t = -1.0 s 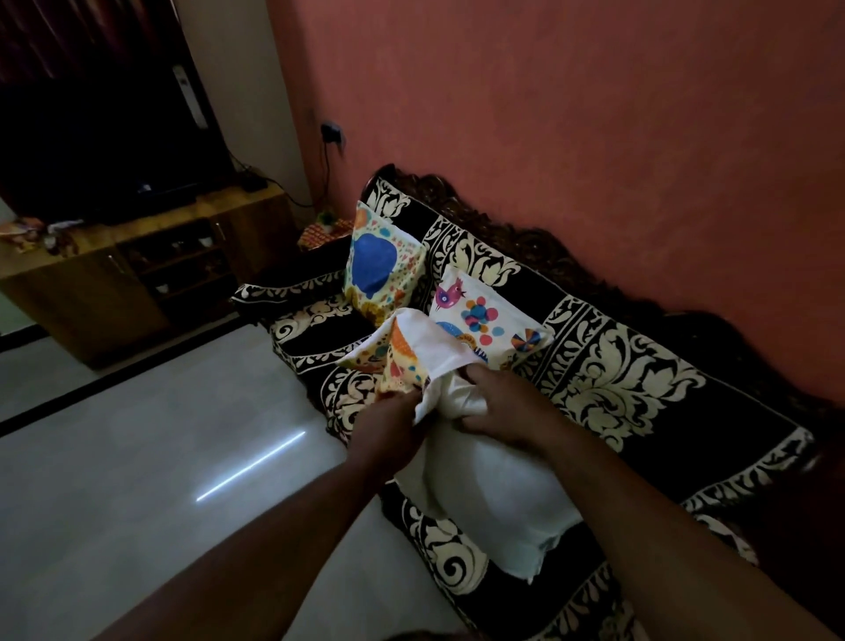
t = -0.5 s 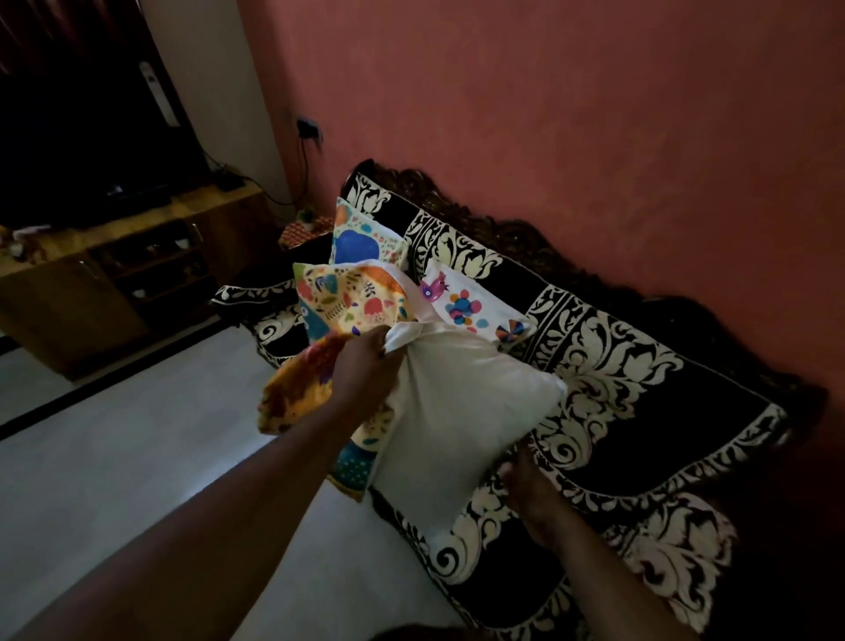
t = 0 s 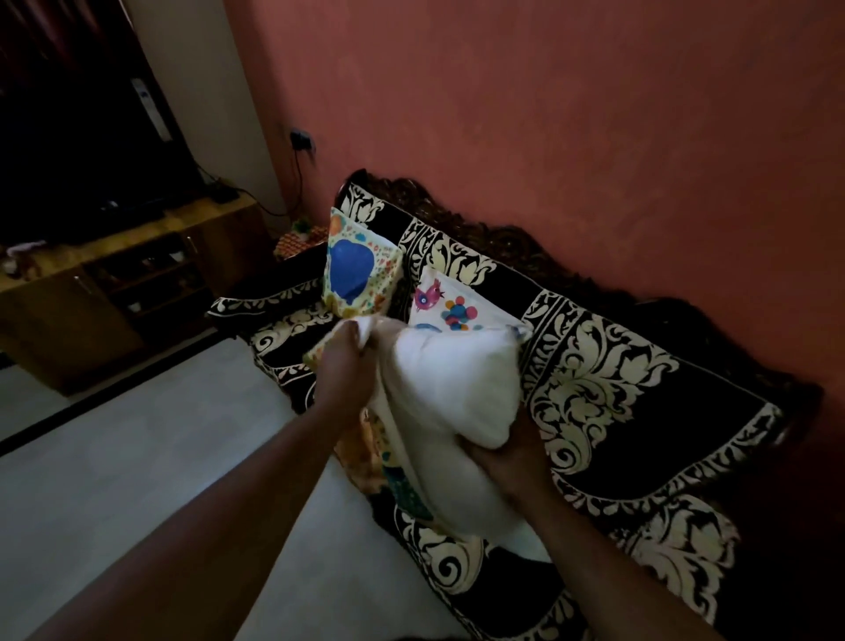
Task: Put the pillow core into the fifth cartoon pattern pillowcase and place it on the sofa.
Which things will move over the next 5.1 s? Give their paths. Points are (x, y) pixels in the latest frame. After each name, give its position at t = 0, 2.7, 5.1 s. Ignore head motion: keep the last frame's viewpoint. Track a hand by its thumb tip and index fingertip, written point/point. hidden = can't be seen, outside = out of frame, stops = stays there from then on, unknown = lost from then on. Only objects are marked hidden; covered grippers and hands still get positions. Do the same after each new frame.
white pillow core: (462, 416) (567, 403) (553, 499)
yellow elephant pillowcase: (376, 443) (526, 462) (486, 492)
left hand: (372, 336)/(369, 335) (539, 380)/(500, 369) (531, 472)/(515, 468)
right hand: (457, 438)/(488, 397) (531, 408)/(560, 386) (542, 496)/(551, 504)

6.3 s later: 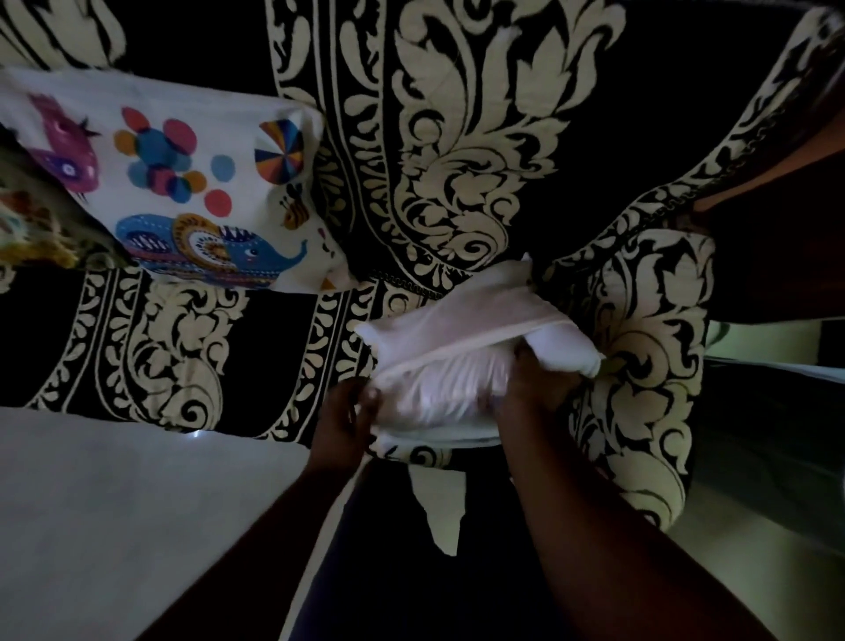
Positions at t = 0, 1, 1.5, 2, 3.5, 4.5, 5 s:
white pillow core: (469, 377) (475, 312) (486, 344) (481, 305) hidden hidden hidden
yellow elephant pillowcase: (456, 344) (468, 384) (483, 396) (485, 362) (481, 403) (505, 322) (508, 364)
left hand: (381, 391)/(377, 395) (401, 420)/(412, 414) (387, 427)/(372, 417) (399, 354)/(380, 353) (408, 372)/(407, 377) (410, 282)/(408, 289) (379, 330)/(366, 342)
right hand: (498, 342)/(533, 342) (507, 335)/(534, 335) (585, 397)/(596, 378) (594, 347)/(603, 353) (482, 367)/(487, 366) (598, 307)/(612, 274) (638, 368)/(626, 336)

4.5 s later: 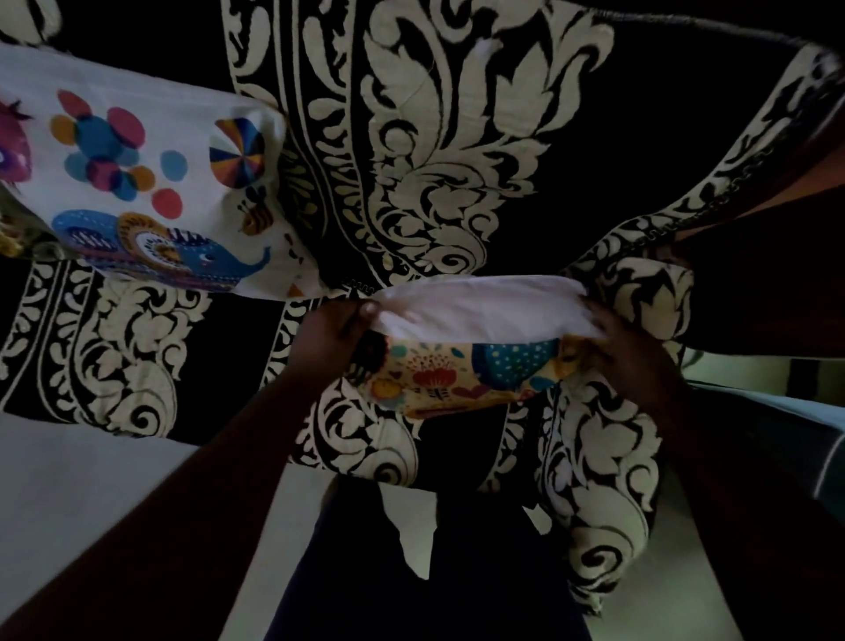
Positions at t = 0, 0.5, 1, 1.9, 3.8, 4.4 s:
yellow elephant pillowcase: (473, 350) (470, 400) (486, 422) (368, 514) (423, 373) (430, 367)
left hand: (372, 303)/(372, 308) (333, 356)/(320, 366) (208, 321)/(243, 271) unknown
right hand: (570, 341)/(588, 304) (605, 413)/(596, 374) (756, 407)/(733, 391) outside (492, 429)/(506, 422) (482, 404)/(510, 385)

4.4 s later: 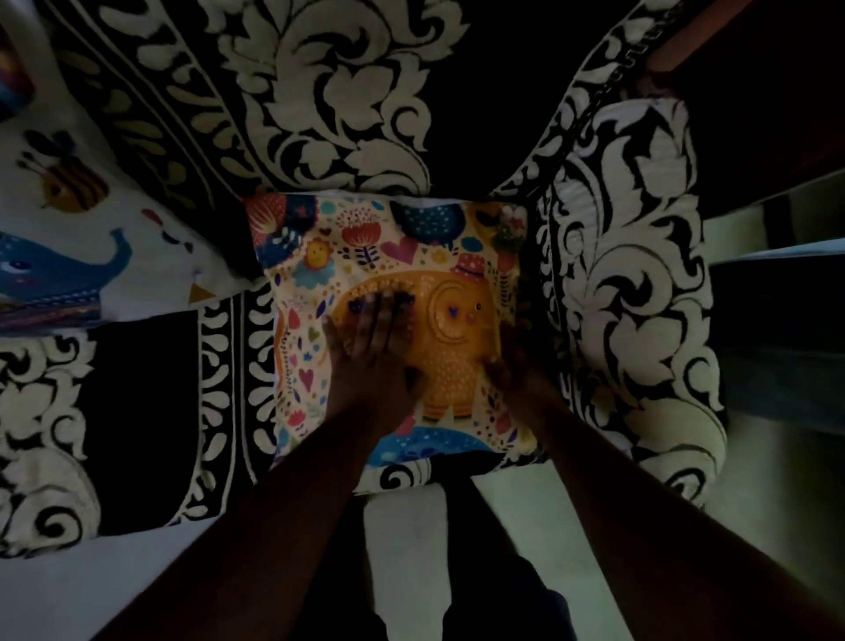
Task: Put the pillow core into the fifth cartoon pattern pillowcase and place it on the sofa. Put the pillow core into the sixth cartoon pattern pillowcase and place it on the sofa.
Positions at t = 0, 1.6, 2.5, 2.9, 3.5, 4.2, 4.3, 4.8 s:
yellow elephant pillowcase: (403, 330) (401, 343) (407, 169) (407, 173) (414, 171) (360, 192) stops
white pillow with bird and patterned elephant: (73, 218) (73, 218) (73, 218) (73, 218) (73, 218) outside outside outside
left hand: (420, 369)/(400, 306) (239, 188)/(236, 196) outside outside (351, 210)/(281, 109) outside outside outside
right hand: (481, 353)/(505, 323) (533, 199)/(541, 186) outside outside (489, 170)/(562, 83) outside/(88, 194) outside/(94, 172) outside/(94, 231)

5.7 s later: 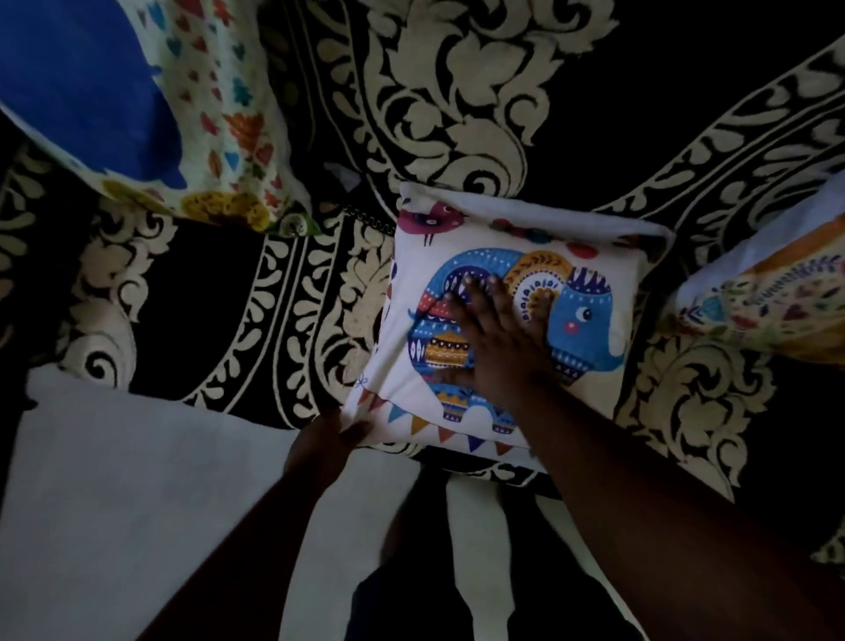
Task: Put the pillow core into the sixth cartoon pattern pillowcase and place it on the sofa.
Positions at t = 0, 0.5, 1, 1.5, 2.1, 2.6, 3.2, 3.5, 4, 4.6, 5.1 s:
white pillow with bird and patterned elephant: (502, 330) (510, 328) (515, 335) (541, 330) (521, 325) (516, 333) (537, 265) (560, 253) (565, 228) (591, 144) (587, 138)
left hand: (369, 423)/(347, 418) (511, 361)/(510, 300) (551, 428)/(542, 351) (531, 377)/(511, 306) (441, 268)/(418, 263) (478, 187)/(456, 209) (416, 103)/(420, 125) (445, 83)/(408, 57) (406, 51)/(383, 8) outside (414, 7)/(367, 3)
right hand: (431, 370)/(456, 291) (552, 369)/(576, 330) (593, 494)/(610, 483) (592, 321)/(626, 274) (620, 312)/(640, 301) (659, 213)/(638, 241) (776, 154)/(762, 186) (825, 126)/(823, 164) outside outside outside/(841, 148)

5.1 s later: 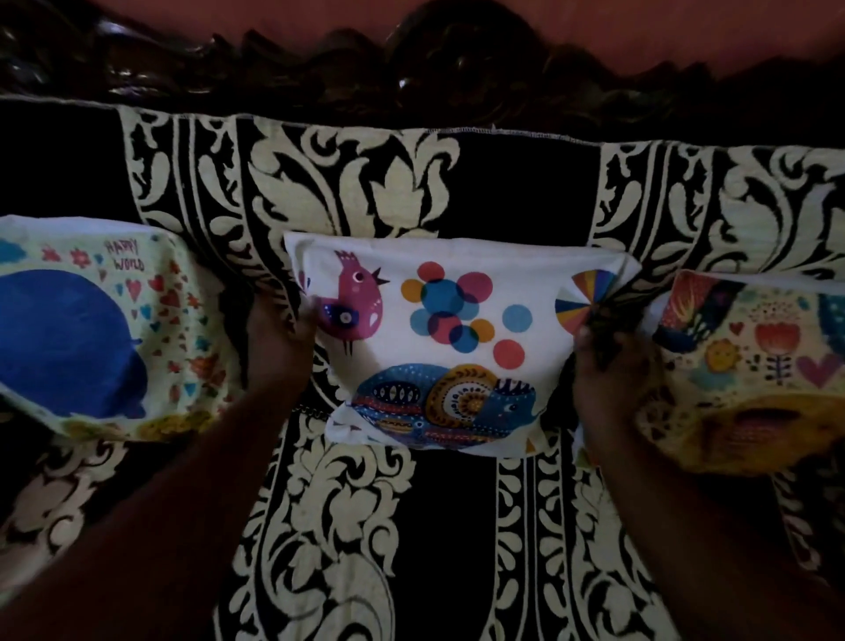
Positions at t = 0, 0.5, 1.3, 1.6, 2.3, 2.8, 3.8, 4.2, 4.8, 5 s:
white pillow with bird and patterned elephant: (449, 346) (451, 343) (366, 379) stops
blue elephant Happy World pillow: (92, 333) (92, 333) (92, 333) (92, 333) (80, 329) (103, 469) (79, 499) (106, 493) (129, 492) (130, 499)
left hand: (318, 298)/(292, 293) (372, 412)/(352, 395) (200, 573)/(193, 545) (59, 527)/(64, 510) (7, 387)/(5, 377) (6, 564)/(8, 550) outside (57, 604)/(54, 534) (71, 372)/(69, 387) (89, 375)/(90, 392)
right hand: (587, 321)/(606, 329) (520, 415)/(537, 405) (327, 534)/(355, 497) (202, 491)/(245, 457) (145, 387)/(199, 364) (161, 567)/(205, 548) (194, 564)/(217, 523) (133, 590)/(198, 521) (225, 380)/(287, 383) (234, 372)/(290, 380)

